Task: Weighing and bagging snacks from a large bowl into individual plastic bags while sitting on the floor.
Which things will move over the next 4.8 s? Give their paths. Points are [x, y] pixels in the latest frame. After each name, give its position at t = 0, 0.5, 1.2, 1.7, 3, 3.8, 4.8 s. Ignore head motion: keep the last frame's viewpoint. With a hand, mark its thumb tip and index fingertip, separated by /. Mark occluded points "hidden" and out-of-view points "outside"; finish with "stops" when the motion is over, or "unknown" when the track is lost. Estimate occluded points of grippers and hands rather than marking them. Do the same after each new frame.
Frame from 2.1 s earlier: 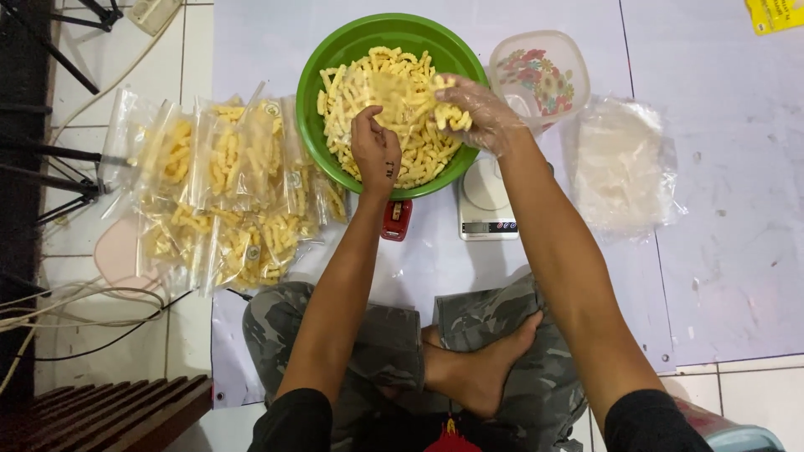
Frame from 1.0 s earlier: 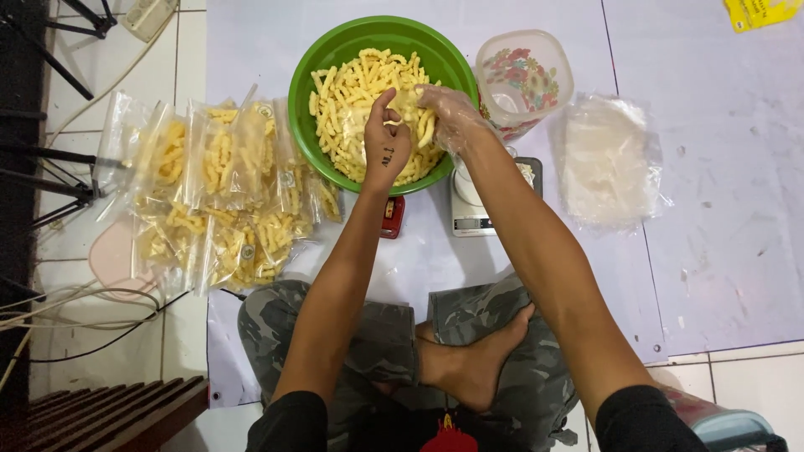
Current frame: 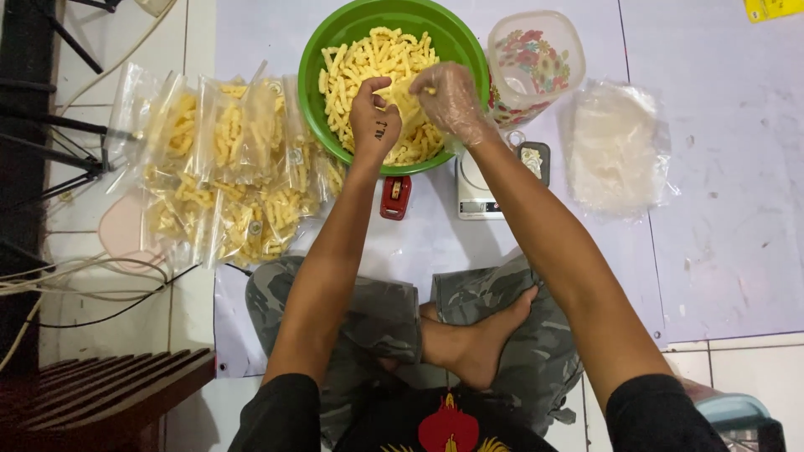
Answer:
clear plastic snack bag: [407, 110] [409, 138] [363, 156] [359, 101] [433, 198] [487, 234] [474, 179]
left hand: [388, 113]/[389, 82] [379, 124]/[391, 89] [339, 121]/[347, 119] [310, 57]/[319, 53] [417, 163]/[421, 162] [452, 249]/[453, 236] [475, 230]/[464, 219]
right hand: [426, 94]/[414, 95] [441, 103]/[426, 104] [448, 67]/[448, 75] [441, 81]/[440, 85] [448, 184]/[451, 168] [528, 220]/[518, 215] [508, 219]/[513, 205]

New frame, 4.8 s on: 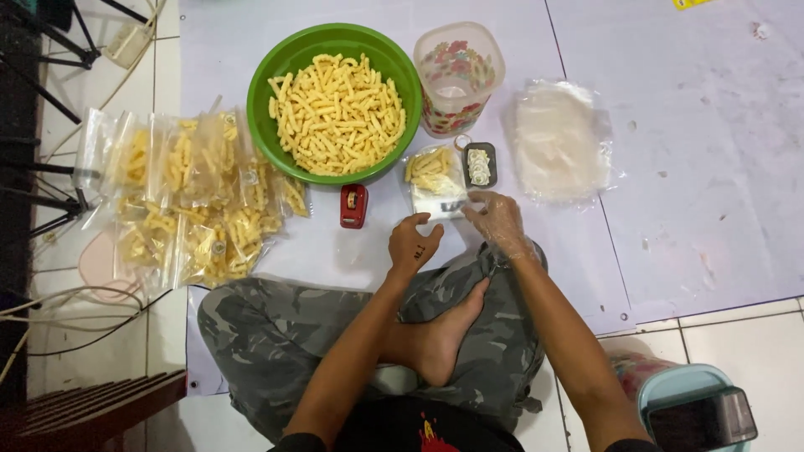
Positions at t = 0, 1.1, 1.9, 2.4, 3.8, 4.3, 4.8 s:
clear plastic snack bag: [435, 178] [435, 178] [432, 173] [415, 257] [358, 234] [371, 248] [413, 273]
single yellow snack stick: hidden hidden hidden hidden [364, 132] [358, 219] hidden
left hand: [436, 226]/[427, 217] [398, 251]/[373, 224] [385, 253]/[365, 228] [365, 216]/[402, 224] [305, 209]/[340, 215] [332, 230]/[358, 233] [372, 251]/[397, 248]
right hand: [468, 213]/[473, 199] [463, 226]/[472, 189] [465, 191]/[463, 183] [404, 219]/[395, 217] [378, 140]/[383, 138] [373, 227]/[383, 223] [399, 261]/[385, 209]

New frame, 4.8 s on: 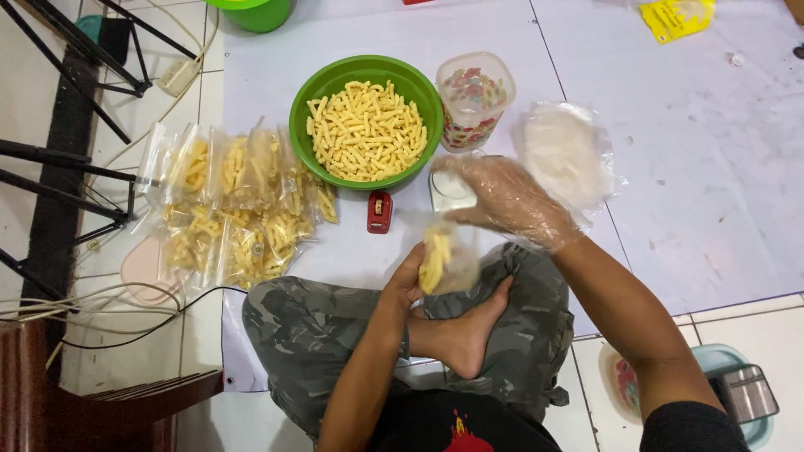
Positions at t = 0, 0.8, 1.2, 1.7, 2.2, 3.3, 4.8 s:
clear plastic snack bag: [445, 257] [466, 233] [465, 225] [468, 169] [451, 171] [450, 174] [444, 282]
left hand: [408, 236]/[430, 235] [446, 228]/[461, 254] [441, 220]/[441, 230] [445, 172]/[441, 172] [433, 204]/[426, 203] [443, 203]/[444, 206] [412, 303]/[421, 281]
right hand: [452, 218]/[441, 173] [481, 208]/[482, 209] [502, 222]/[497, 215] [505, 166]/[493, 154] [481, 193]/[480, 186] [484, 222]/[491, 180] [502, 287]/[492, 291]

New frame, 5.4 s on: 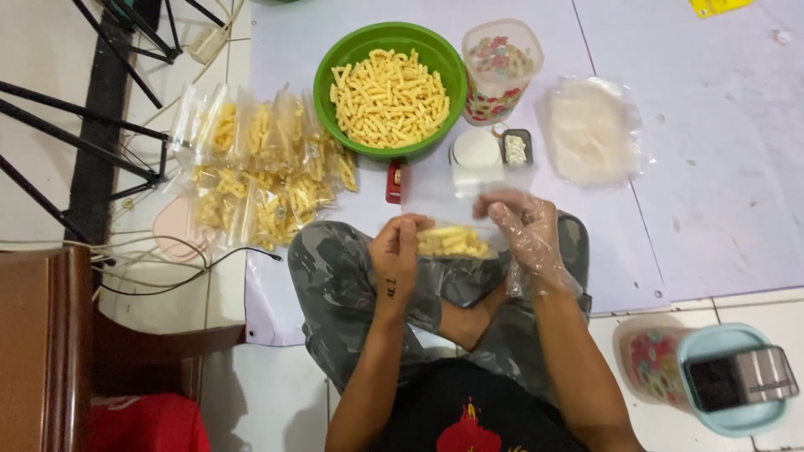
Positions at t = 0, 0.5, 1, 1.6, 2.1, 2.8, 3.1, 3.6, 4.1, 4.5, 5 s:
clear plastic snack bag: [457, 218] [437, 191] [538, 148] [512, 156] [454, 167] [458, 168] [468, 174] [459, 198] [437, 217] [434, 216] [429, 187]
left hand: [408, 219]/[427, 221] [403, 165]/[412, 171] [356, 155]/[394, 129] [388, 174]/[402, 164] [384, 175]/[426, 181] [423, 186]/[417, 168] [422, 184]/[430, 168] [462, 178]/[434, 157] [418, 198]/[429, 190] [411, 204]/[434, 189] [434, 188]/[408, 171]
right hand: [488, 207]/[482, 201] [468, 168]/[458, 165] [546, 87]/[533, 92] [523, 103]/[517, 108] [477, 132]/[472, 148] [516, 153]/[503, 143] [513, 142]/[517, 148] [459, 195]/[469, 197] [448, 209]/[448, 221] [447, 212]/[451, 230] [429, 201]/[425, 193]

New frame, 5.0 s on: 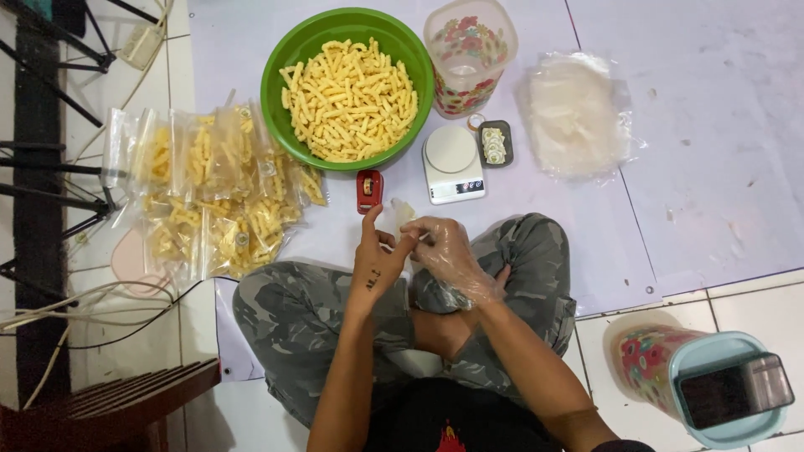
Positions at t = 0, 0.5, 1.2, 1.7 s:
clear plastic snack bag: [406, 226] [402, 236] [382, 240] [385, 242]
left hand: [410, 233]/[380, 209] [374, 236]/[369, 211] [362, 236]/[360, 221] [369, 243]/[364, 222]
right hand: [407, 243]/[402, 235] [432, 224]/[424, 207] [494, 149]/[506, 147] [497, 155]/[505, 145]

